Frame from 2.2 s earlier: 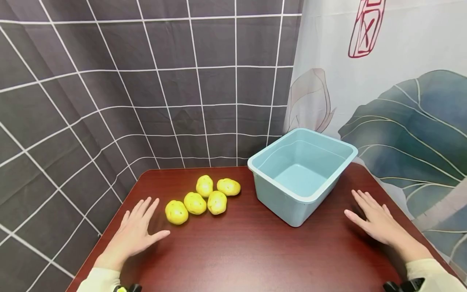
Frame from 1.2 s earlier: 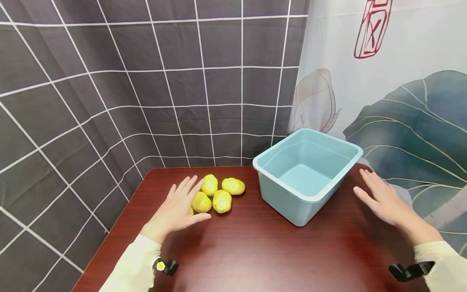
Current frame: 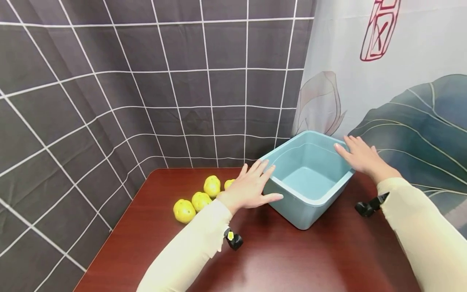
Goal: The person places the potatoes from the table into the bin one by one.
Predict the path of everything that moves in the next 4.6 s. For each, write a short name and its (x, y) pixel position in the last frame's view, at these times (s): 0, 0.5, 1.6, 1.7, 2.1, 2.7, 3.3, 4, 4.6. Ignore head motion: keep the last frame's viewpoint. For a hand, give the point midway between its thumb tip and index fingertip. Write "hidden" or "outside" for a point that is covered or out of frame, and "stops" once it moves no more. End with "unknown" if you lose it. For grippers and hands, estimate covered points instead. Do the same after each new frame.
light blue plastic bin: (310, 177) (310, 177) (301, 186) (299, 188) (296, 195) (292, 203) (287, 204) (292, 206) (300, 214)
left hand: (281, 182) (291, 181) (279, 193) (276, 194) (259, 190) (240, 184) (235, 184) (238, 191) (241, 196)
right hand: (345, 140) (345, 142) (342, 150) (342, 153) (343, 164) (349, 195) (334, 186) (326, 165) (340, 178)

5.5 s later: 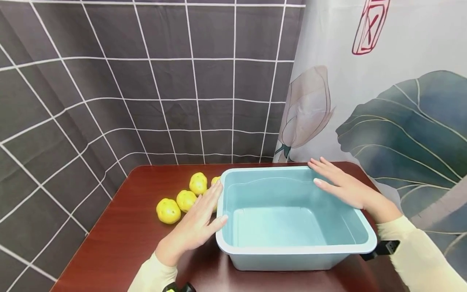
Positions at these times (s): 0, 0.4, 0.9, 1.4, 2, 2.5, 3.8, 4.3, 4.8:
yellow potato with dark spots: (169, 211) (169, 211) (169, 211) (169, 211) (170, 211) (168, 212) (178, 199) (197, 188) (235, 185)
left hand: (227, 201) (219, 200) (179, 202) (172, 208) (175, 211) (174, 212) (186, 199) (205, 188) (243, 185)

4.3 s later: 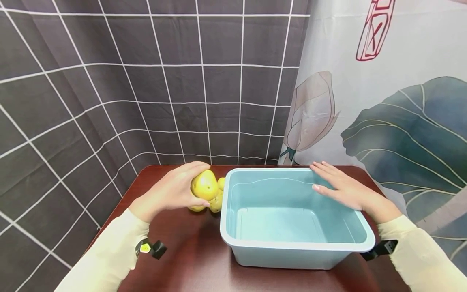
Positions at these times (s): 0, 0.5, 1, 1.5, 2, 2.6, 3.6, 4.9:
yellow potato with dark spots: (205, 186) (241, 183) (266, 193) (281, 199) (298, 213) (297, 218) (298, 234) (298, 234)
left hand: (212, 187) (248, 185) (272, 195) (286, 204) (304, 217) (302, 222) (314, 211) (307, 204)

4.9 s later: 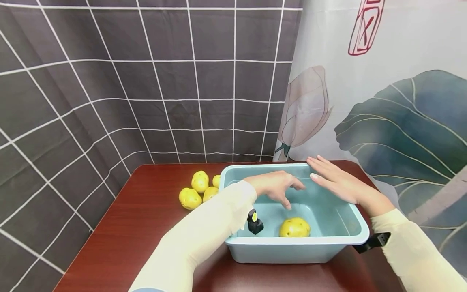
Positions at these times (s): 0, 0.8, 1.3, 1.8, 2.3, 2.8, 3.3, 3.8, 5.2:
oval yellow potato: (211, 195) (211, 195) (211, 195) (211, 195) (211, 195) (209, 198) (209, 199) (206, 210) (187, 231)
left hand: (302, 200) (281, 171) (238, 156) (213, 170) (212, 188) (216, 194) (219, 200) (214, 210) (194, 231)

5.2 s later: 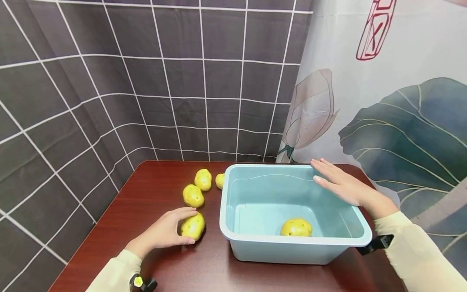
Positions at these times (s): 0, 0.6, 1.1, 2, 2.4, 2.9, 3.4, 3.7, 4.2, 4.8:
oval yellow potato: (193, 226) (194, 226) (196, 226) (198, 222) (199, 214) (197, 214) (198, 209) (198, 200) (212, 184) (246, 176)
left hand: (198, 227) (200, 227) (204, 227) (206, 223) (207, 216) (206, 215) (206, 210) (206, 201) (220, 185) (254, 179)

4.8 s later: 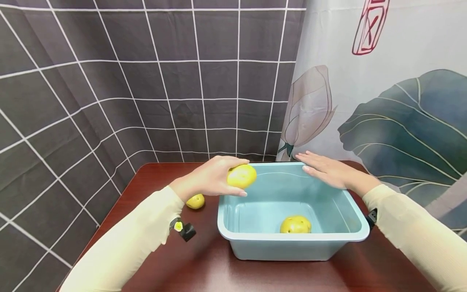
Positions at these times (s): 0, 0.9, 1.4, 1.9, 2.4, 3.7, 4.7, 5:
oval yellow potato: (242, 176) (276, 181) (286, 187) (288, 191) (290, 199) (295, 209) (288, 211) (288, 211)
left hand: (251, 179) (285, 182) (295, 189) (295, 193) (298, 204) (300, 212) (303, 206) (303, 205)

